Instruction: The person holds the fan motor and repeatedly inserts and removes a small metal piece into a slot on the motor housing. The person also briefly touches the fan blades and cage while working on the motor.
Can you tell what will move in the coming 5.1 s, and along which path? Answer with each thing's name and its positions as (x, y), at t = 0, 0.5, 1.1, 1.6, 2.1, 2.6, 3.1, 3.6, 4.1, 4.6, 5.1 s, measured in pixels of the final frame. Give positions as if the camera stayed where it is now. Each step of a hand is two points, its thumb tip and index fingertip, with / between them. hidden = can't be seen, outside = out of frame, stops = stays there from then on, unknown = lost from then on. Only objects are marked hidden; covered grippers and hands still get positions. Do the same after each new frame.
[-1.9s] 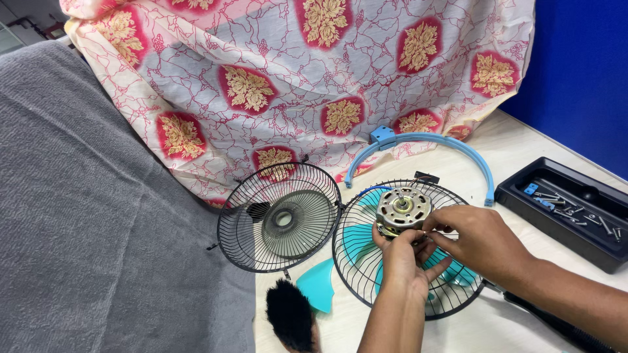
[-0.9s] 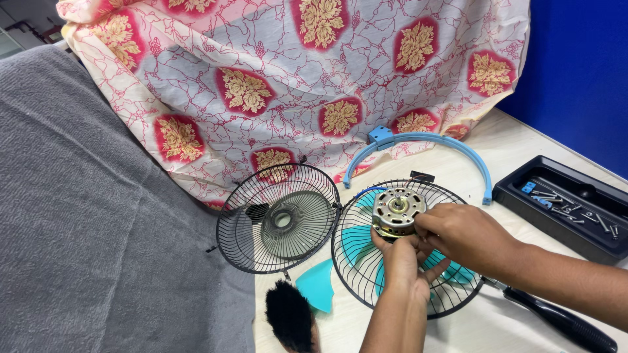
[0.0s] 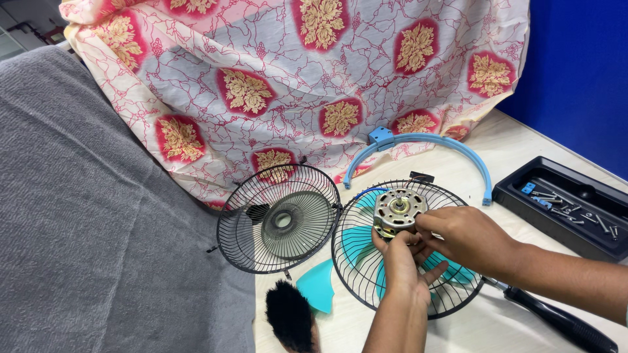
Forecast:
right hand: (425, 243)/(424, 231) (426, 242)/(427, 231) (426, 241)/(428, 228) (427, 239)/(426, 227) (419, 233)/(420, 214) (416, 229)/(427, 215) (417, 228)/(430, 219) (421, 228)/(434, 214) (425, 230)/(434, 214) (444, 228)/(438, 224) (435, 229)/(432, 222)

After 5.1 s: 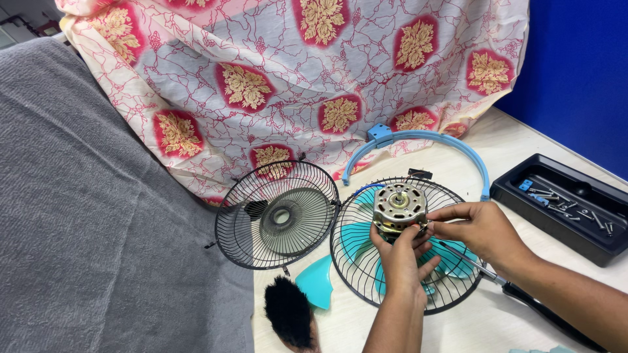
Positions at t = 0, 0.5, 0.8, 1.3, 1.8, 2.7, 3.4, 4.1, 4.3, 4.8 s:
small metal screw: (426, 225) (420, 225) (418, 223) (414, 224) (416, 224) (416, 226) (415, 225) (416, 226) (419, 229) (443, 240)
right hand: (432, 226)/(429, 220) (428, 227)/(424, 221) (423, 227)/(422, 218) (418, 230)/(418, 219) (420, 226)/(425, 221) (421, 230)/(425, 219) (416, 225)/(435, 220) (421, 228)/(437, 226) (427, 230)/(436, 225) (440, 249)/(444, 242)

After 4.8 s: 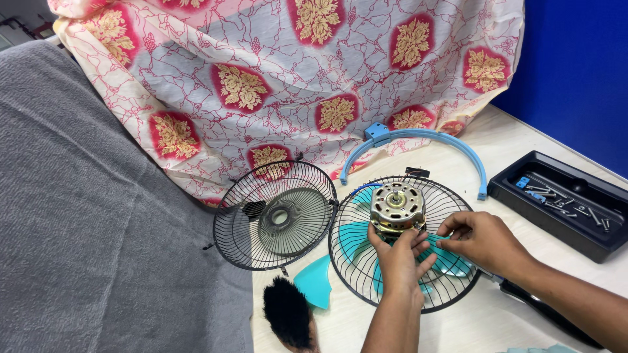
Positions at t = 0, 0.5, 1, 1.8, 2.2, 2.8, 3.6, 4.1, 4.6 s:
fan motor with black wire cage and teal blades: (397, 216) (399, 214) (399, 214) (403, 215) (400, 217) (400, 213) (399, 199) stops
black-handled screwdriver: (521, 295) (521, 295) (522, 277) (535, 265) (520, 255) stops
small metal screw: (443, 236) (463, 229) (488, 244) hidden hidden hidden hidden hidden hidden
left hand: (412, 231)/(374, 223) (392, 241)/(368, 232) (408, 242)/(404, 235) (370, 265)/(366, 258) (368, 288)/(353, 279) (364, 293)/(347, 284) (399, 288)/(383, 286) (398, 287)/(390, 292) (391, 294)/(386, 299)
right hand: (440, 246)/(444, 239) (459, 244)/(467, 231) (474, 268)/(480, 261) (496, 232)/(493, 215) (448, 280)/(446, 247) (450, 302)/(413, 250) (440, 288)/(409, 237) stops

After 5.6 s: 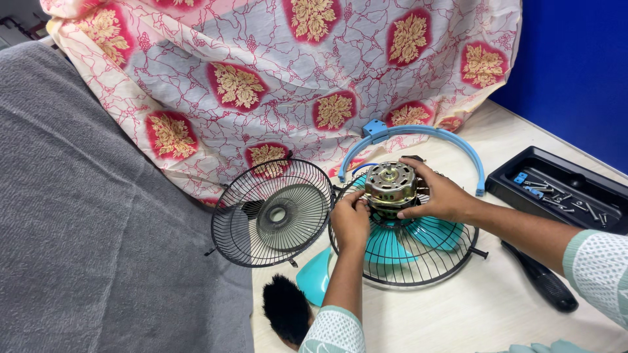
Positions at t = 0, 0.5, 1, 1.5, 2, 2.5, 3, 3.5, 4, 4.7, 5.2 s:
fan motor with black wire cage and teal blades: (391, 198) (393, 203) (395, 208) (397, 211) (396, 206) stops
left hand: (360, 202)/(363, 190) (363, 211)/(367, 201) (360, 222)/(364, 215) (356, 220)/(364, 215) (391, 193)/(371, 205) (392, 192)/(367, 188) (400, 191)/(367, 181) (414, 218)/(412, 212) (406, 215)/(407, 214) stops
right hand: (401, 220)/(400, 161) (407, 227)/(398, 166) (418, 238)/(428, 195) (420, 240)/(428, 232) (415, 232)/(422, 227) (419, 225)/(422, 221) (420, 226)/(433, 225) (422, 223)/(436, 221) (421, 224)/(434, 224) (422, 223)/(427, 211) (430, 211)/(431, 204)

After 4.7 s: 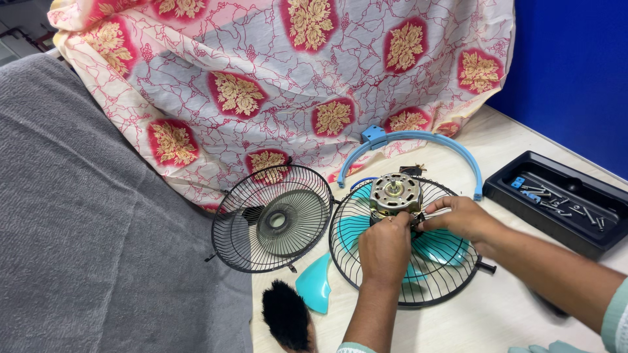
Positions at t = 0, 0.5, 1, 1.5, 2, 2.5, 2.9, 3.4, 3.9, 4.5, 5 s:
left hand: (406, 221)/(408, 222) (406, 221)/(407, 222) (410, 223)/(408, 219) (391, 217)/(395, 211) (386, 244)/(378, 218) (380, 230)/(376, 222) (383, 225)/(388, 222) (402, 215)/(400, 206) (408, 218)/(408, 208) (412, 218)/(409, 211) (415, 215)/(413, 211)
right hand: (422, 229)/(427, 217) (430, 217)/(431, 210) (425, 209)/(420, 215) (418, 212)/(417, 214) (420, 213)/(419, 215) stops

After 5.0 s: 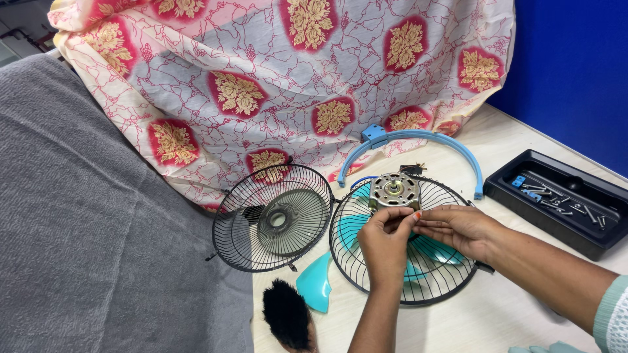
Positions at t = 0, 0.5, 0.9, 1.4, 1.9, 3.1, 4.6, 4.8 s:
right hand: (424, 214)/(421, 217) (424, 214)/(420, 216) (424, 214)/(419, 216) (423, 211)/(418, 215) (417, 212)/(412, 217) (415, 211)/(409, 216) (418, 227)/(422, 221) (419, 222)/(421, 219)

